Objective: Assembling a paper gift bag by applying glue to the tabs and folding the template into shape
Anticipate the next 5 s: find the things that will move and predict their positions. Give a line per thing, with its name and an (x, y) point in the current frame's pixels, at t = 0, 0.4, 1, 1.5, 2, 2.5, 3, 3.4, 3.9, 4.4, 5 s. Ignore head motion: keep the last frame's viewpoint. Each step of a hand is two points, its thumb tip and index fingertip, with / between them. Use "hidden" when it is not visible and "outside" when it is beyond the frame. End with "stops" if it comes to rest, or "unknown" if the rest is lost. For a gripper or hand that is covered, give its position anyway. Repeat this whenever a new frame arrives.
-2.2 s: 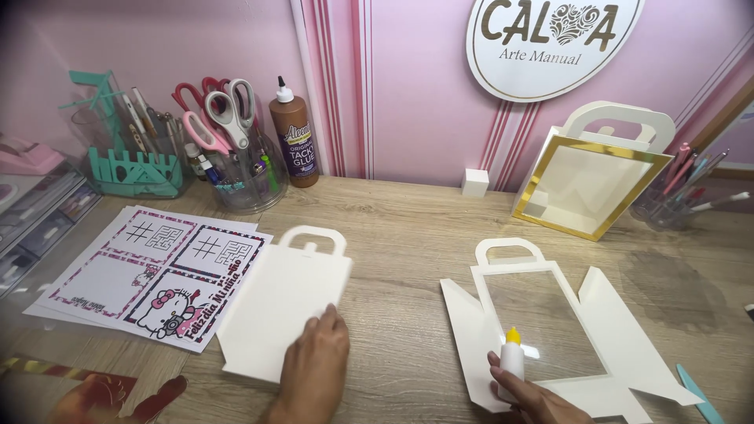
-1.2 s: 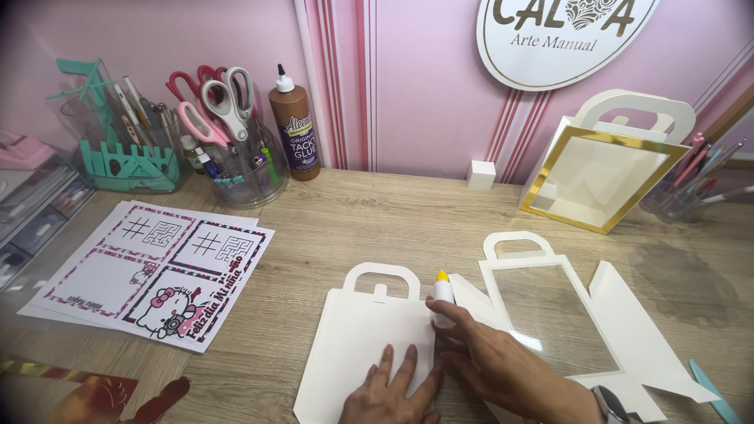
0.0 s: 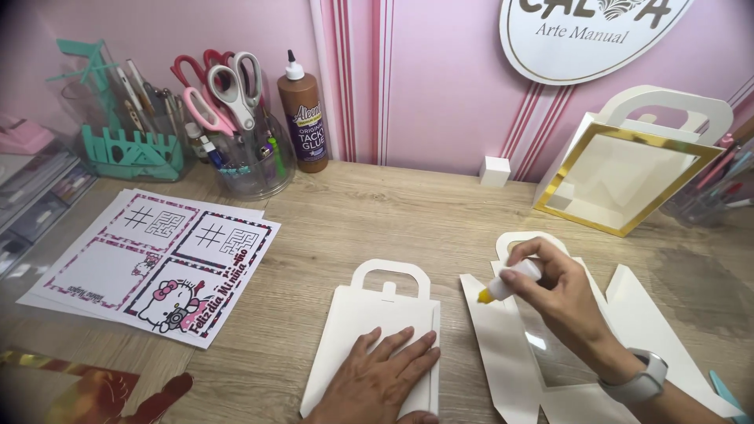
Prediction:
small white glue bottle with yellow tip: (509, 281) (467, 292) (462, 293) (461, 290) (459, 295) (463, 305) (462, 312) (464, 324) (463, 343) (468, 361) (468, 393)
left hand: (437, 418)/(437, 350) (436, 419)/(433, 355) (436, 423)/(433, 354) (437, 423)/(435, 354) (435, 423)/(433, 355) outside/(433, 362) outside/(434, 372) outside/(431, 376) outside/(426, 354) outside/(420, 368) outside/(422, 352)
right hand: (502, 272)/(510, 271) (466, 298)/(462, 288) (462, 297)/(466, 292) (459, 293)/(464, 294) (458, 300)/(457, 292) (461, 309)/(459, 306) (460, 317)/(461, 312) (463, 331)/(459, 319) (463, 350)/(457, 339) (469, 372)/(462, 355) (464, 403)/(465, 389)

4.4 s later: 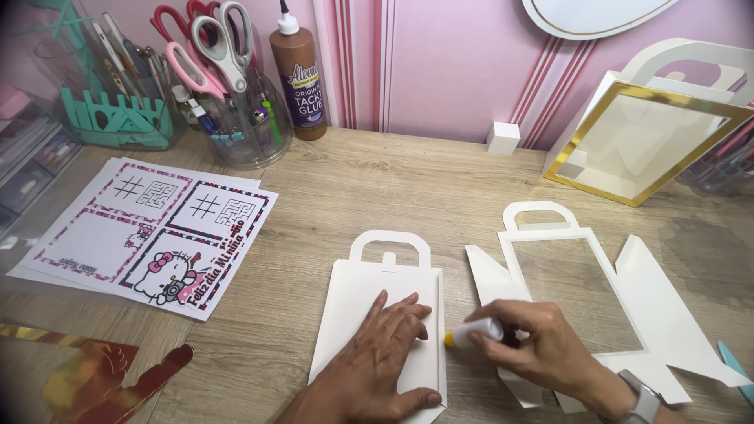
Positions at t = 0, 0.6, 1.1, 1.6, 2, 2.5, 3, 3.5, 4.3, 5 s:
solid white bag panel with handle: (382, 327) (382, 327) (382, 327) (382, 327) (382, 327) (382, 327) (382, 327) (382, 327) (382, 327) (390, 314)
small white glue bottle with yellow tip: (475, 332) (476, 363) (476, 380) (477, 399) (475, 357) (476, 339) (472, 268) (540, 263) (731, 164) (731, 164)
left hand: (442, 404)/(426, 339) (443, 403)/(428, 323) (441, 403)/(426, 330) (439, 402)/(426, 331) (441, 400)/(424, 336) (439, 399)/(428, 326) (435, 401)/(432, 318) (433, 398)/(425, 316) (414, 334)/(419, 335) (442, 374)/(444, 286)
right hand: (476, 343)/(469, 326) (471, 373)/(472, 359) (473, 392)/(469, 374) (484, 406)/(466, 395) (475, 370)/(467, 352) (477, 347)/(469, 335) (469, 271)/(474, 271) (547, 264)/(549, 247) (685, 209)/(684, 205) (506, 362)/(477, 316)

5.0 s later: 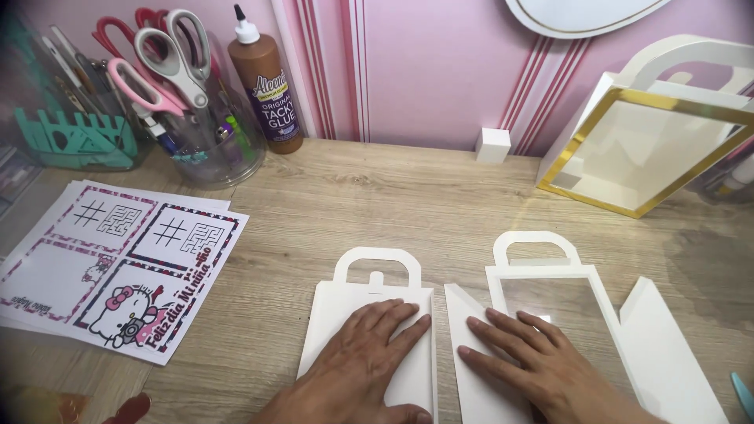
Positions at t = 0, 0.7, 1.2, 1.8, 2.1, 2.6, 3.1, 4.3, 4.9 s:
left hand: (425, 422)/(428, 319) (413, 370)/(434, 317) (409, 351)/(434, 319) (412, 376)/(435, 318) (438, 419)/(436, 311) outside/(439, 311) outside/(440, 312) (435, 406)/(439, 312) (453, 400)/(446, 306)
right hand: (498, 404)/(464, 351) (483, 380)/(453, 327) (479, 380)/(452, 325) (480, 380)/(449, 327) (474, 413)/(447, 325) outside/(446, 323) outside/(446, 323) (476, 392)/(448, 325) (471, 423)/(466, 300)

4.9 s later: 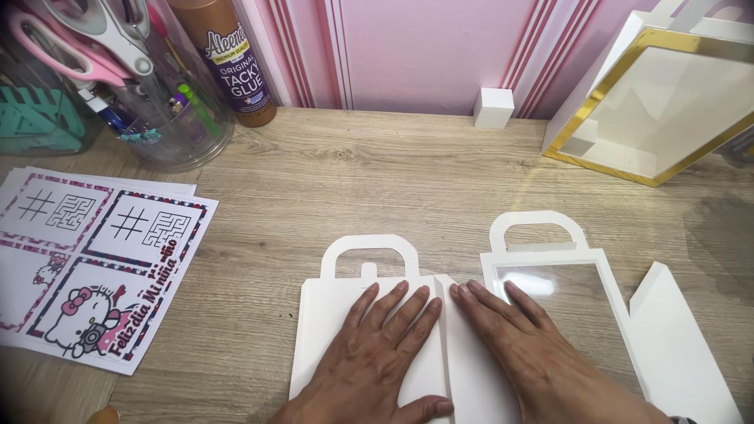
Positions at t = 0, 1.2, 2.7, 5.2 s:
solid white bag panel with handle: (368, 350) (372, 360) (370, 370) (528, 380)
white bag template with clear window: (565, 339) (566, 342) (570, 355) (608, 377)
left hand: (450, 407)/(440, 303) (471, 423)/(451, 304) outside/(447, 300) (452, 397)/(466, 335)
right hand: outside/(463, 297) outside/(454, 304) outside outside

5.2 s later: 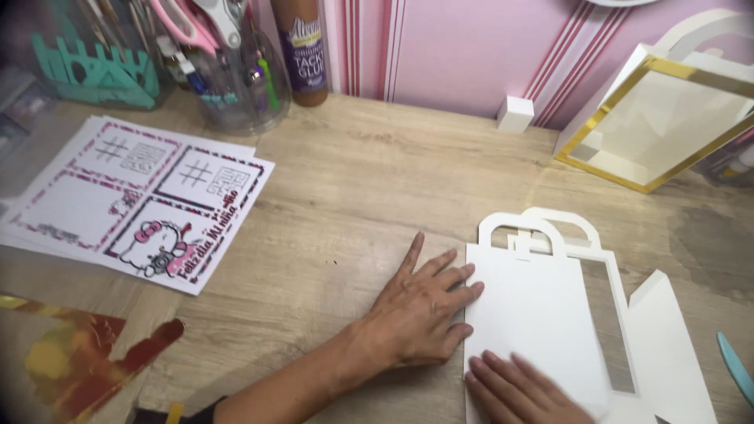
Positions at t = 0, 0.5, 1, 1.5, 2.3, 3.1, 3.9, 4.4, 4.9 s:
solid white bag panel with handle: (533, 324) (535, 324) (541, 367) (522, 332) (518, 201) (537, 193) (544, 169) (539, 165) (533, 161)
white bag template with clear window: (598, 320) (601, 309) (573, 297) (514, 277) (507, 184) (509, 219) (513, 206) (509, 202) (496, 198)
left hand: (469, 333)/(483, 287) (464, 316)/(484, 294) (480, 402)/(497, 400) (538, 419)/(561, 402) (567, 221)/(609, 226) (530, 168)/(608, 167) (552, 143)/(651, 133) (571, 126)/(635, 126) (546, 161)/(559, 98)
right hand: (491, 409)/(470, 374) (485, 410)/(472, 396) unknown

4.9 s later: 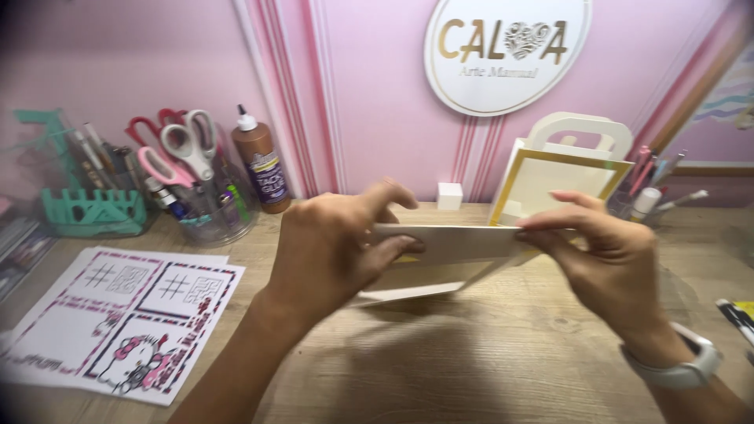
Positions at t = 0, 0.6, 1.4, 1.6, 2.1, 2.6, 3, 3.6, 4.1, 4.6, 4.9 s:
solid white bag panel with handle: (434, 245) (434, 260) (446, 352) (444, 347) (444, 347) (444, 347) (444, 347) (441, 348) (449, 344) (441, 334) (445, 333)
white bag template with clear window: (424, 276) (430, 281) (419, 290) (417, 287) (416, 287) (416, 287) (416, 287) (415, 289) (414, 297) (425, 312) (430, 312)
left hand: (423, 250)/(415, 208) (414, 263)/(405, 258) outside/(411, 412) outside/(412, 410) outside/(410, 407) outside/(411, 406) outside/(409, 407) (373, 423)/(369, 376) (387, 381)/(391, 368) (428, 365)/(417, 355) (428, 362)/(416, 352)
right hand: (520, 238)/(523, 228) (530, 253)/(534, 248) outside/(480, 401) outside/(429, 411) outside/(428, 402) outside/(487, 397) (501, 422)/(482, 394) (476, 414)/(466, 384) (489, 389)/(482, 378) (519, 341)/(531, 343) (521, 341)/(535, 345)

